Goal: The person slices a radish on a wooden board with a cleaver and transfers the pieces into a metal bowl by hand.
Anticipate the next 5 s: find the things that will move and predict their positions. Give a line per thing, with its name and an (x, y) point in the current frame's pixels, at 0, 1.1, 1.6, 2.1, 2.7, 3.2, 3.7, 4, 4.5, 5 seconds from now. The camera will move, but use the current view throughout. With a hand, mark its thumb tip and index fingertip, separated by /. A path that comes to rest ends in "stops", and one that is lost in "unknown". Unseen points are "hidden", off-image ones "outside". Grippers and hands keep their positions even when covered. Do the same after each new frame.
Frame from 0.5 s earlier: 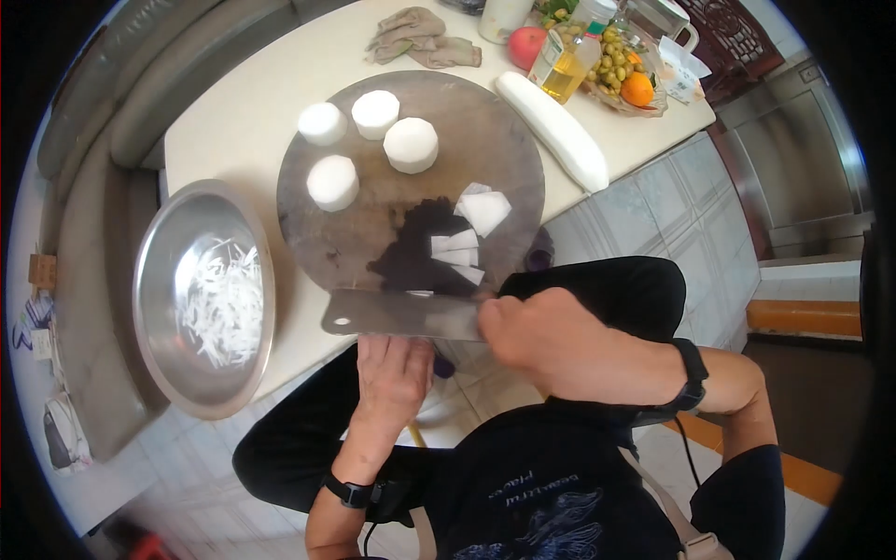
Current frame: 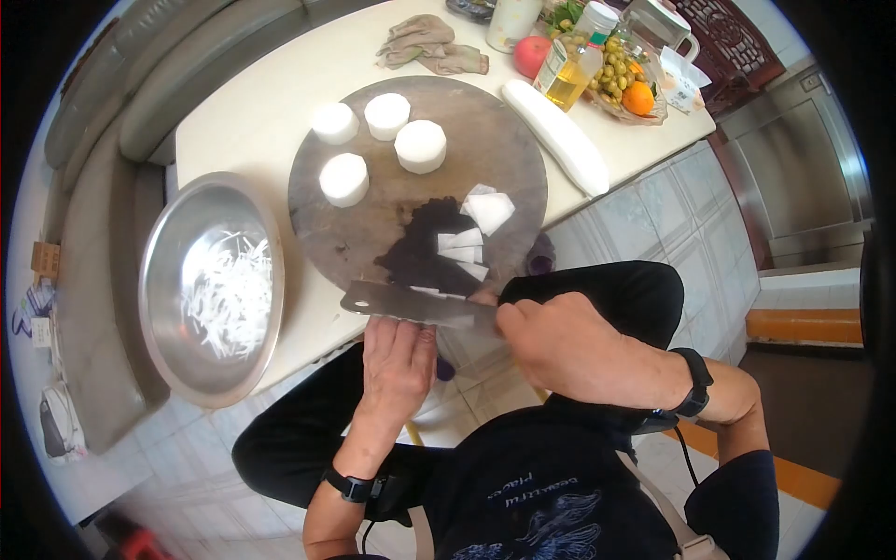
steel cleaver with black handle: (424, 307) (407, 284) (478, 250) (453, 261) (364, 277) (545, 207) (597, 216) (590, 235) (558, 245) (461, 289)
small bunch of white radish strips: (426, 291) (417, 290) (318, 290) (214, 291) hidden hidden hidden hidden hidden hidden
left hand: (427, 337)/(429, 317) (427, 336)/(430, 307) (427, 319)/(432, 299) (248, 301)/(228, 281) (328, 313)/(357, 282) (187, 321)/(174, 306) (399, 294)/(393, 268) (480, 300)/(496, 273) (475, 293)/(484, 272) (435, 311)/(438, 295)
right hand: (527, 349)/(519, 329) (480, 330)/(483, 320) (532, 319)/(536, 322) (516, 339)/(518, 345) (417, 352)/(432, 376) (565, 293)/(565, 318) (608, 294)/(606, 322) (606, 311)/(613, 338) (589, 318)/(586, 338) (538, 328)/(540, 317)

